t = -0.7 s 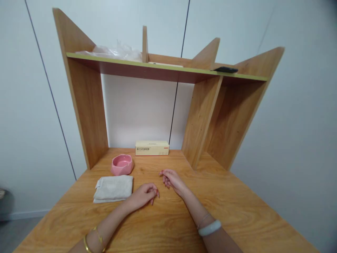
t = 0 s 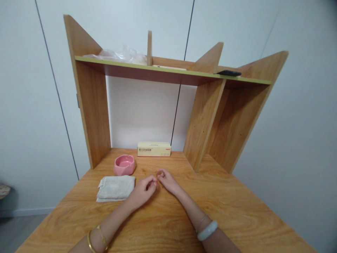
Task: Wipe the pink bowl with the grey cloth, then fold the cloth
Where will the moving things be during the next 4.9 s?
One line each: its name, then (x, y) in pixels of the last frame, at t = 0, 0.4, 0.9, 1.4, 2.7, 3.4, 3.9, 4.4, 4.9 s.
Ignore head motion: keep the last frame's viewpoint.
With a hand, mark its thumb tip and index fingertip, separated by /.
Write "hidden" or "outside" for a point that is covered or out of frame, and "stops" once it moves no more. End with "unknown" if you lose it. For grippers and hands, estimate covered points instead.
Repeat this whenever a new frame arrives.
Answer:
pink bowl: (125, 165) (125, 165) (125, 165) hidden (152, 173) (154, 175) (152, 171) (151, 171) (154, 178)
grey cloth: (116, 188) (116, 188) (167, 181) (166, 180) (162, 178) (163, 178) (164, 179) (160, 178) (163, 176)
left hand: (157, 184)/(156, 189) (127, 155)/(130, 157) (120, 162)/(117, 163) unknown
right hand: (156, 176)/(155, 176) (118, 200)/(121, 186) (176, 179)/(172, 178) (170, 173)/(171, 176) (157, 175)/(167, 164) (161, 172)/(166, 158) (163, 171)/(167, 159) (160, 173)/(168, 159) (161, 173)/(166, 156)

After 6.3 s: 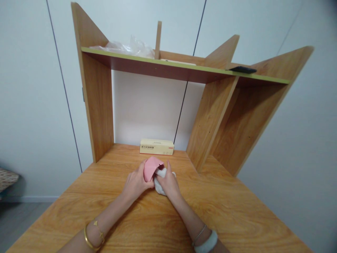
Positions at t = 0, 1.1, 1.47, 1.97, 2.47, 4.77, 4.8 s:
pink bowl: (152, 169) (154, 173) (153, 170) (155, 176) hidden (154, 176) (154, 176)
grey cloth: (160, 181) (166, 175) (164, 176) (167, 170) (165, 176) (165, 173) (165, 172)
left hand: (152, 180)/(147, 161) (156, 179)/(147, 160) (154, 180)/(149, 163) (153, 184)/(151, 166) unknown
right hand: (158, 174)/(168, 161) (164, 170)/(170, 157) (162, 169)/(171, 157) (164, 170)/(169, 156) (164, 169)/(169, 159) (162, 172)/(169, 157) (162, 172)/(169, 157)

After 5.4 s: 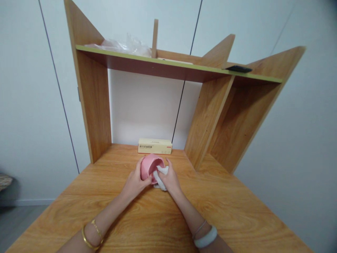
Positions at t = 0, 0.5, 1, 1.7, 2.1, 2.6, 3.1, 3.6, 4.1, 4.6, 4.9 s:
pink bowl: (151, 168) (152, 172) (153, 172) (149, 170) (152, 173) (153, 177) (152, 169) (153, 178) (155, 168) (153, 178) (153, 169)
grey cloth: (161, 178) (163, 175) (161, 177) (159, 178) (164, 172) (164, 173) (162, 177) (164, 172) (166, 176) (165, 172) (163, 178)
left hand: (151, 176)/(146, 158) (153, 181)/(149, 160) (154, 178)/(145, 156) (149, 177)/(144, 160) (151, 180)/(146, 161) (152, 180)/(149, 162) (153, 181)/(146, 159) (150, 184)/(149, 163) (156, 179)/(147, 159) (152, 183)/(149, 163) (154, 178)/(145, 156)

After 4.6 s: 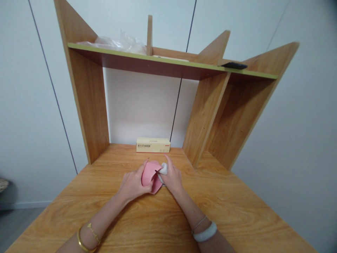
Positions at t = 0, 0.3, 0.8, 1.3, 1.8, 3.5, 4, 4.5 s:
pink bowl: (152, 176) (152, 168) (152, 176) (150, 173) (152, 168) hidden (155, 174) (153, 169)
left hand: (150, 182)/(147, 162) (152, 177)/(143, 155) (151, 178)/(146, 158) (150, 180)/(147, 159) (152, 177)/(145, 157) unknown

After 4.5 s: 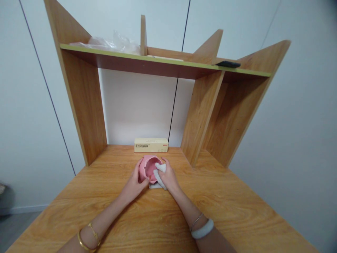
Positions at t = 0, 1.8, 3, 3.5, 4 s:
pink bowl: (150, 169) (141, 160) (177, 164) stops
grey cloth: (159, 176) (147, 191) (147, 191) (143, 190) (154, 190)
left hand: (148, 178)/(143, 159) (137, 166)/(131, 154) (139, 168)/(137, 182) (141, 168)/(144, 183) (147, 177)/(158, 183)
right hand: (159, 169)/(162, 158) (161, 162)/(157, 166) (185, 162)/(184, 164) (137, 189)/(146, 183) (157, 190)/(161, 177)

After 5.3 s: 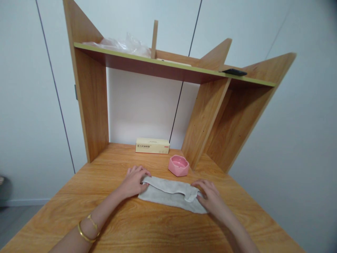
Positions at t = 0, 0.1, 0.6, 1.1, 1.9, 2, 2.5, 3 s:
grey cloth: (171, 194) (170, 194) (177, 198) (181, 199) (161, 192) (158, 193) (159, 190) (179, 186)
left hand: (147, 185)/(151, 179) (146, 182)/(149, 180) (150, 184)/(153, 184) (151, 194)/(163, 193) (140, 173)/(145, 174) (139, 171)/(142, 173) (143, 181)/(148, 181) (140, 179)/(146, 168)
right hand: (199, 196)/(192, 188) (198, 196)/(192, 192) (210, 199)/(206, 197) (203, 201)/(210, 207) (162, 171)/(165, 164) (155, 173)/(157, 167) (169, 180)/(171, 175) (193, 183)/(194, 175)

